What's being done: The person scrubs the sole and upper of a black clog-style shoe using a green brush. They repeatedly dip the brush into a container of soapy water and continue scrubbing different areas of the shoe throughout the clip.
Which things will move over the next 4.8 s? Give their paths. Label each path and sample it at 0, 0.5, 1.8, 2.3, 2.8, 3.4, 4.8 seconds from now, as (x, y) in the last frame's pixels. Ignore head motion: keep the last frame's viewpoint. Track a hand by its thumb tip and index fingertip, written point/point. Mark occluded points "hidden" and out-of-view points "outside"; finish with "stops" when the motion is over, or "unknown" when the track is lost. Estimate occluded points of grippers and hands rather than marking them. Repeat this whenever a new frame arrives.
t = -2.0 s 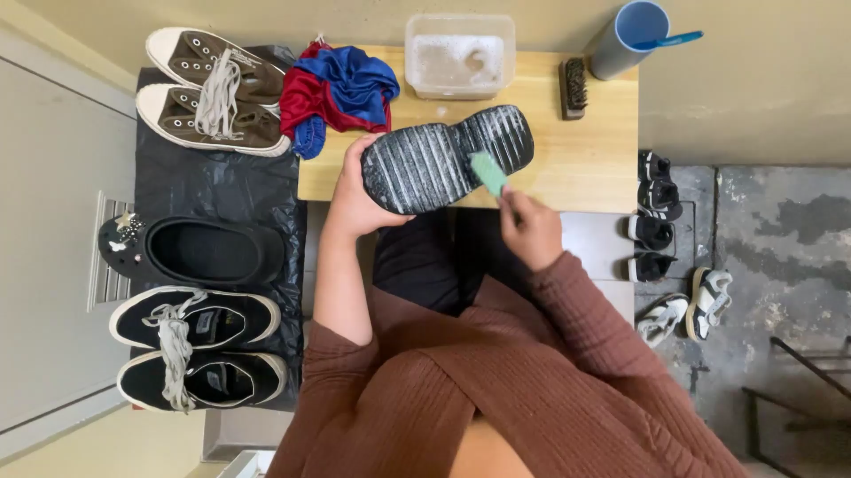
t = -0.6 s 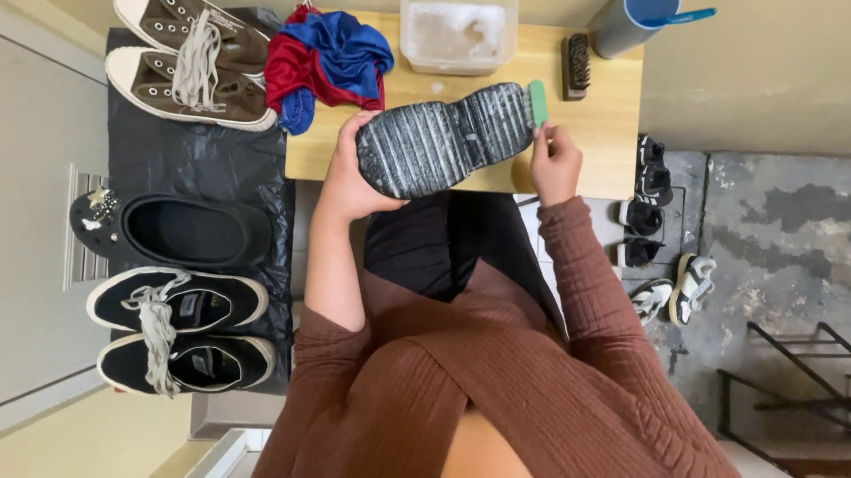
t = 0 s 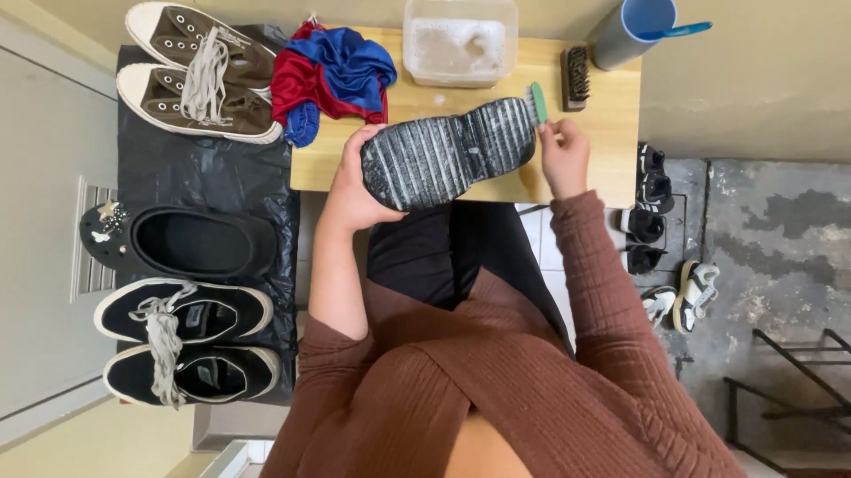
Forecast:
green scrub brush: (539, 108) (519, 154) (532, 105) (524, 112) (522, 138) (522, 149) (505, 74)
left hand: (408, 214)/(375, 134) (407, 210)/(370, 131) (405, 215)/(386, 139) (405, 217)/(387, 137) (413, 204)/(385, 129) (417, 204)/(383, 126) (414, 204)/(378, 115)
right hand: (543, 123)/(543, 132) (523, 181)/(523, 186) (530, 129)/(530, 134) (522, 137)/(524, 141) (527, 163)/(528, 174) (528, 172)/(530, 186) (508, 99)/(511, 104)

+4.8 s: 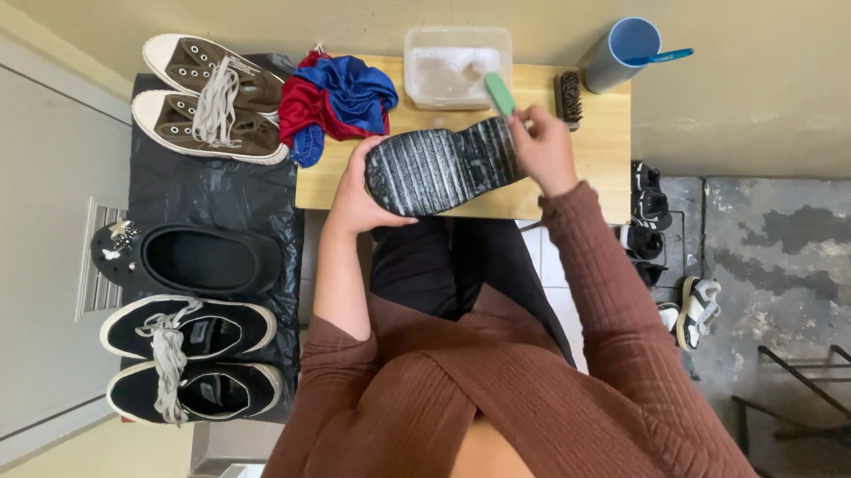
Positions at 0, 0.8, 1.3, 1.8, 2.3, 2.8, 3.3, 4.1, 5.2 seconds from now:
soapy black clog: (445, 167) (441, 167) (444, 176) (441, 176) (443, 174) (441, 174) (442, 176) (441, 179) (462, 176)
green scrub brush: (501, 98) (527, 68) (507, 150) (523, 125) (511, 160) (496, 184) (533, 144) (516, 139) (413, 178)
left hand: (415, 222)/(381, 137) (405, 224)/(366, 139) (407, 232)/(374, 148) (406, 232)/(375, 150) (403, 231)/(370, 150) (402, 230)/(370, 150) (405, 232)/(372, 151) (404, 234)/(376, 156) (431, 233)/(404, 150)
right hand: (505, 122)/(507, 126) (533, 91)/(532, 91) (508, 171)/(506, 180) (523, 145)/(523, 148) (516, 182)/(515, 189) (498, 209)/(501, 214) (527, 167)/(528, 170) (519, 160)/(522, 166) (422, 210)/(429, 215)

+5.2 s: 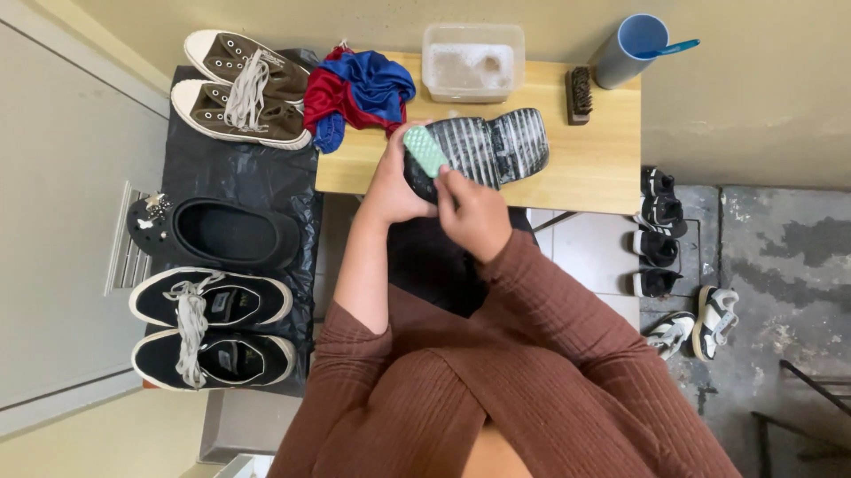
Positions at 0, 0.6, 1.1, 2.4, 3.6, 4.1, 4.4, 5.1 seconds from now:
green scrub brush: (428, 154) (419, 171) (493, 135) (501, 159) (461, 157) (459, 139) (469, 129) (528, 120)
right hand: (436, 185)/(442, 191) (433, 201)/(435, 200) (495, 164)/(498, 166) (502, 187)/(502, 193) (473, 185)/(474, 195) (463, 172)/(464, 179) (469, 158)/(471, 168) (526, 142)/(529, 147)

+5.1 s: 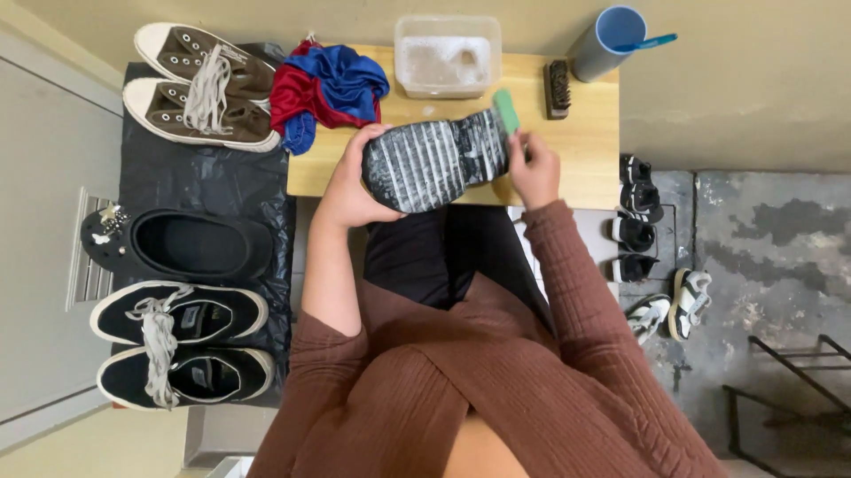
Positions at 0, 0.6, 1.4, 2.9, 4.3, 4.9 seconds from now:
green scrub brush: (508, 116) (499, 146) (504, 156) (522, 106) (528, 124) (523, 132)
right hand: (507, 138)/(510, 143) (505, 167)/(504, 178) (504, 180)/(504, 190) (526, 124)/(533, 139) (532, 143)/(540, 160) (528, 152)/(535, 168)

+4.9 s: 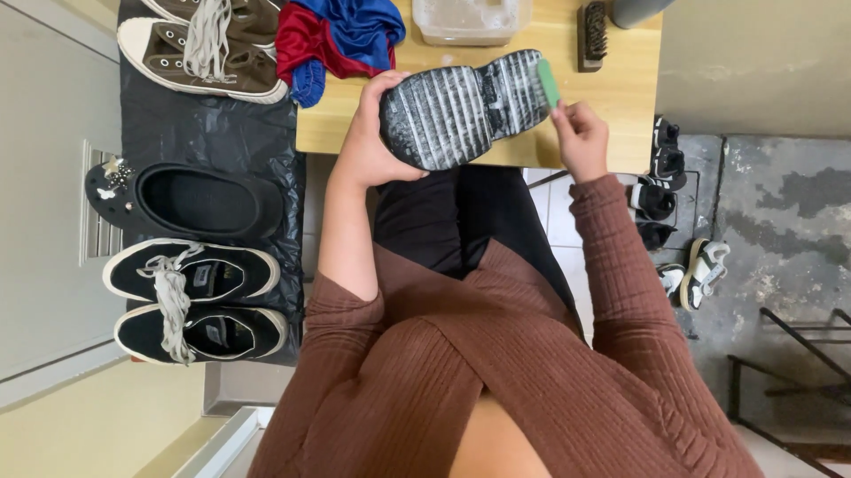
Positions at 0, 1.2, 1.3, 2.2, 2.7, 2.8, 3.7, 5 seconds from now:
green scrub brush: (549, 86) (524, 113) (558, 93) (556, 59) (525, 109) (561, 100) (510, 116) (523, 126)
left hand: (429, 165)/(398, 79) (417, 170)/(379, 83) (419, 170)/(380, 84) (420, 175)/(398, 89) (419, 171)/(390, 87) (421, 172)/(390, 88) (416, 121)/(383, 102) (420, 113)/(384, 105)
right hand: (553, 109)/(560, 128) (526, 138)/(527, 156) (557, 115)/(552, 126) (561, 79)/(561, 94) (529, 136)/(531, 147) (560, 120)/(558, 129) (513, 145)/(512, 146) (525, 155)/(524, 163)

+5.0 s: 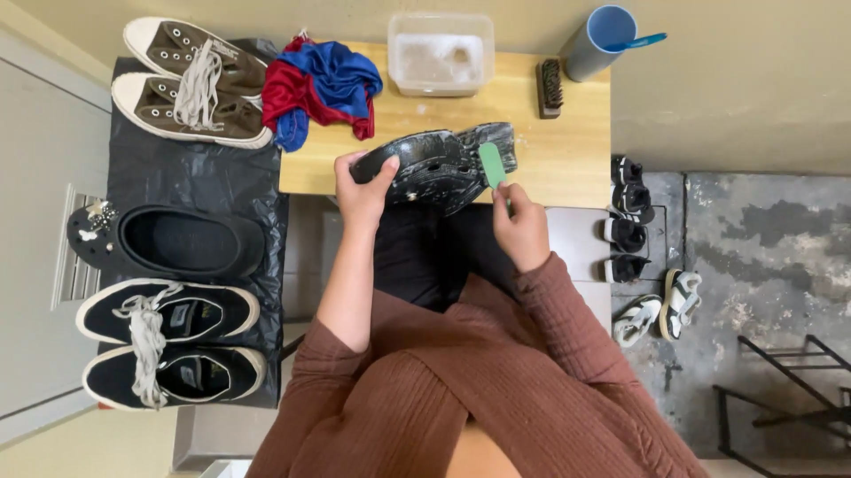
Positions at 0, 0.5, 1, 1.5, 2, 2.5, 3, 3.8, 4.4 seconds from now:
green scrub brush: (493, 169) (499, 162) (429, 169) (477, 136) (446, 167) (506, 150) (501, 139) (509, 163) (465, 166)
left hand: (398, 158)/(365, 151) (407, 162)/(370, 156) (408, 160)/(377, 158) (409, 160)/(376, 159) (393, 153)/(369, 155) (390, 153)/(366, 152) (375, 150)/(358, 148) (373, 152)/(358, 150) (390, 154)/(368, 160)
right hand: (496, 194)/(496, 202) (498, 186)/(499, 190) (431, 203)/(435, 207) (478, 162)/(479, 168) (453, 197)/(457, 201) (507, 174)/(507, 180) (503, 161)/(502, 167) (513, 185)/(509, 193) (469, 193)/(470, 199)

